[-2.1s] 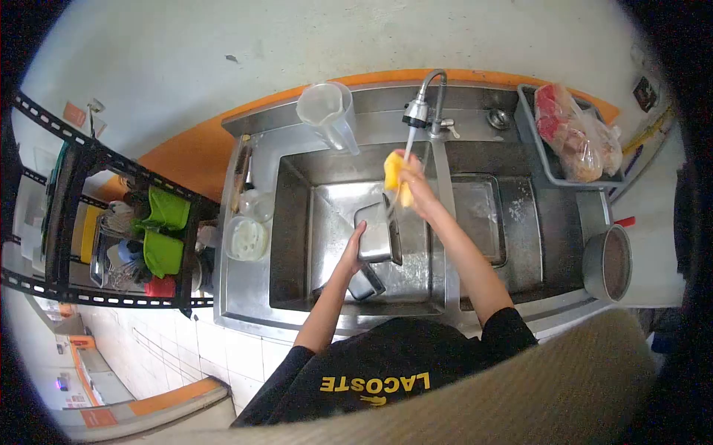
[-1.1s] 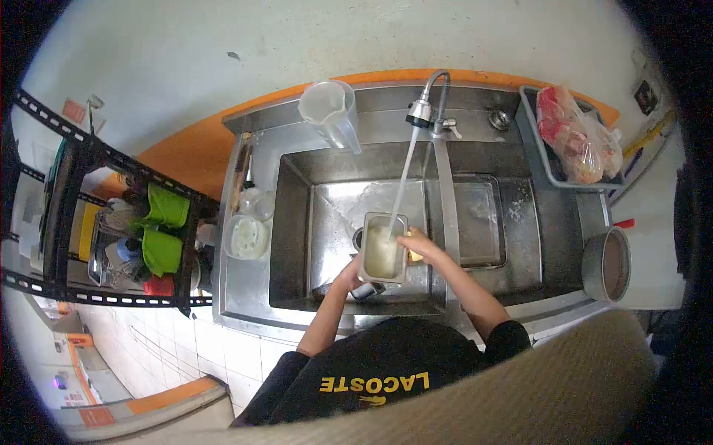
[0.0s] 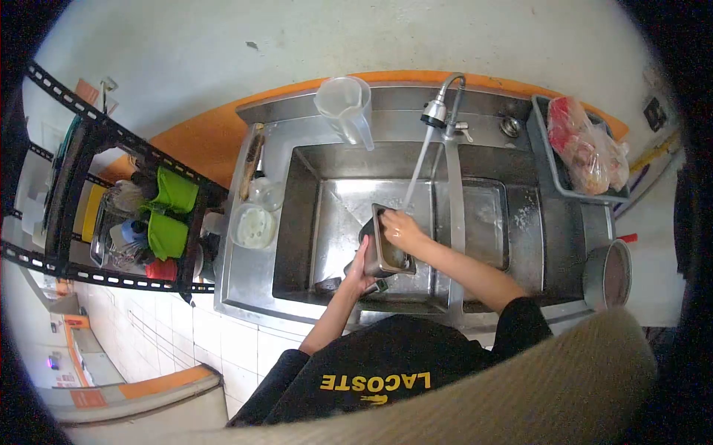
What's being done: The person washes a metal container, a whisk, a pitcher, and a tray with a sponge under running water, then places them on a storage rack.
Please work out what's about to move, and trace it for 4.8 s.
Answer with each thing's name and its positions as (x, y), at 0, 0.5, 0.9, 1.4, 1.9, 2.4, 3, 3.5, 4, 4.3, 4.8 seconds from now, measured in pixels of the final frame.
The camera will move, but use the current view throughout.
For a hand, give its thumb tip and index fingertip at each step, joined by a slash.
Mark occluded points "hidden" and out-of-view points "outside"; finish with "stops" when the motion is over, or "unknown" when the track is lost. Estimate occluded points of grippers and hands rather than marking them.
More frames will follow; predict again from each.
yellow sponge: hidden (382, 224) (395, 219) (409, 185) (415, 212) (423, 225) (407, 280) (410, 244) (427, 249) (428, 282) (428, 283)
small steel container: (387, 241) (376, 248) (381, 251) (393, 243) (393, 244) (401, 224) (397, 242) (383, 224) (403, 230) (410, 252) (404, 251)
left hand: (365, 237)/(385, 241) (353, 244)/(378, 248) (354, 249)/(377, 250) (371, 238)/(392, 245) (368, 238)/(391, 244) (384, 236)/(384, 237) (383, 235)/(378, 226) (360, 245)/(362, 231) (379, 232)/(380, 231) (390, 232)/(384, 228) (383, 250)/(386, 245)
right hand: (390, 234)/(392, 232) (390, 234)/(378, 215) (388, 216)/(395, 214) (399, 175)/(397, 177) (403, 215)/(410, 214) (417, 228)/(422, 226) (401, 270)/(397, 267) (406, 249)/(409, 216) (418, 255)/(432, 228) (419, 268)/(422, 258) (422, 270)/(426, 259)

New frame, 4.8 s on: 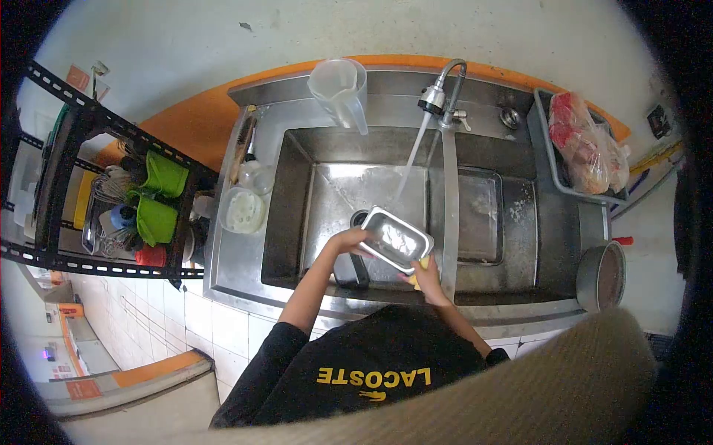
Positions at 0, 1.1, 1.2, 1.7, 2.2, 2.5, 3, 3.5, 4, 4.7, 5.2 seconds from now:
yellow sponge: (419, 274) (394, 170) (407, 162) (379, 196) (426, 217) (419, 254) (403, 232) (348, 227) (231, 264) hidden hidden
small steel container: (396, 239) (364, 223) (371, 222) (393, 210) (376, 222) (383, 231) (365, 202) (314, 227) (200, 289) (73, 249) hidden
left hand: (374, 238)/(377, 232) (353, 244)/(355, 235) (359, 242)/(360, 233) (383, 232)/(387, 226) (366, 244)/(372, 241) (357, 242)/(365, 240) (375, 230)/(377, 221) (299, 212)/(296, 189) (203, 310)/(186, 274) (97, 244)/(86, 232) (102, 231)/(95, 220)
right hand: (413, 260)/(418, 249) (414, 145)/(390, 145) (421, 141)/(404, 137) (365, 186)/(374, 199) (408, 201)/(412, 204) (406, 245)/(401, 246) (403, 234)/(405, 192) (351, 236)/(320, 220) (233, 258)/(215, 265) (273, 257)/(280, 241) (311, 275)/(308, 263)

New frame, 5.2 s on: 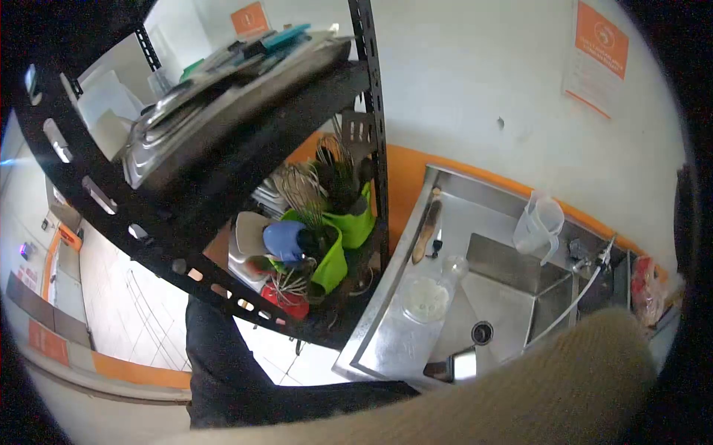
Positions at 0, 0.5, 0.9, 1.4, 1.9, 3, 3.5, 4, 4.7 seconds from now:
yellow sponge: hidden hidden hidden hidden (558, 361) (541, 333) (570, 317) (573, 308) (575, 297)
small steel container: (461, 365) (464, 366) (459, 367) (494, 352) (523, 366) (538, 296) (531, 339) (550, 336) (534, 327)
left hand: (204, 222)/(199, 202) (202, 284)/(196, 266) (270, 409)/(269, 407) (486, 380)/(482, 380) (516, 354)/(506, 358) (554, 333)/(556, 336) (532, 329)/(531, 319) (555, 329)/(551, 322) (547, 330)/(553, 326)
right hand: (526, 372)/(535, 362) (471, 374)/(484, 370) (472, 376)/(479, 371) (510, 353)/(511, 350) (554, 366)/(555, 361) (555, 321)/(545, 318) (578, 292)/(570, 300) (539, 340)/(541, 331) (587, 287)/(579, 282)

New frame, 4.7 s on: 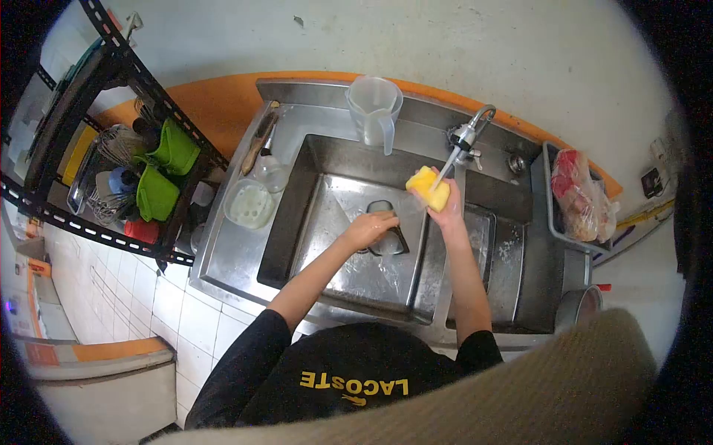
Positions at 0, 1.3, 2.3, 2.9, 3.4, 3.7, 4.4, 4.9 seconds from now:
yellow sponge: (428, 188) (421, 227) (418, 206) (418, 266) (365, 237) (254, 268) (201, 240) (246, 240)
small steel container: (384, 228) (384, 216) (403, 232) (369, 238) (320, 239) (246, 261) (66, 226) hidden
left hand: (385, 230)/(392, 224) (367, 199)/(367, 198) (393, 261)/(401, 256) (328, 236)/(341, 237) (290, 242)/(316, 245) (244, 266)/(267, 261) (73, 230)/(68, 228) (88, 187)/(81, 183)
right hand: (446, 175)/(432, 169) (415, 204)/(410, 201) (426, 163)/(424, 184) (411, 238)/(403, 245) (344, 239)/(347, 229) (260, 296)/(250, 293) (202, 246)/(193, 236) (246, 247)/(241, 234)

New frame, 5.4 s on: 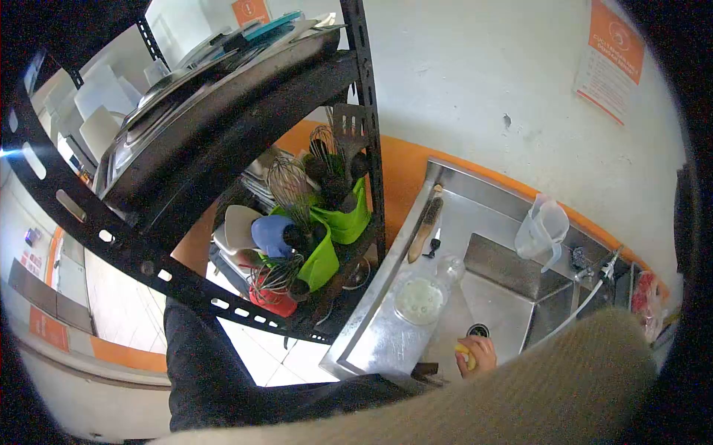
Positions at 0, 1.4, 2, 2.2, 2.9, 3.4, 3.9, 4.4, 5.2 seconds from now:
yellow sponge: (465, 354) (573, 358) (529, 390) (533, 390) (601, 371) (625, 393) hidden (593, 328) (535, 312)
large steel tray: (574, 348) (574, 348) (550, 350) (551, 350) (599, 368) (621, 384) (606, 356) (528, 348) (539, 341)
left hand: (190, 210)/(182, 204) (502, 361)/(498, 374) (543, 341)/(540, 343) (536, 348)/(531, 350) (528, 362)/(527, 364) (526, 373)/(525, 374) (549, 340)/(546, 345) (487, 370)/(487, 369) (517, 360)/(505, 345)
right hand: (460, 356)/(464, 344) (574, 355)/(575, 354) (540, 383)/(535, 385) (541, 382)/(538, 387) (608, 364)/(607, 370) (633, 384)/(635, 385) (644, 368)/(646, 361) (589, 333)/(596, 324) (528, 324)/(541, 304)

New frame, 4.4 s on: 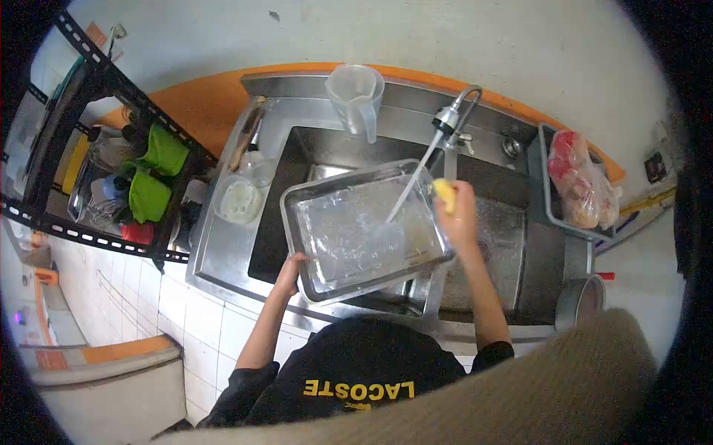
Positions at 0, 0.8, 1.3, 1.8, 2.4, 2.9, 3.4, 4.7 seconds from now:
yellow sponge: (444, 195) (344, 184) (330, 267) (341, 250) (293, 229) (379, 160) (382, 240) hidden
large steel tray: (367, 230) (348, 216) (339, 208) (331, 219) (351, 227) (329, 239) (332, 242) (345, 261)
left hand: (307, 258)/(311, 258) (302, 239)/(294, 225) (293, 232)/(287, 221) (288, 241)/(280, 229) (294, 248)/(292, 235) (283, 267)/(272, 249) (299, 263)/(277, 239) (279, 280)/(290, 281)
right hand: (438, 201)/(449, 189) (341, 201)/(349, 174) (340, 275)/(331, 264) (346, 253)/(346, 248) (301, 235)/(297, 229) (379, 165)/(379, 160) (386, 241)/(386, 239) (409, 238)/(413, 227)

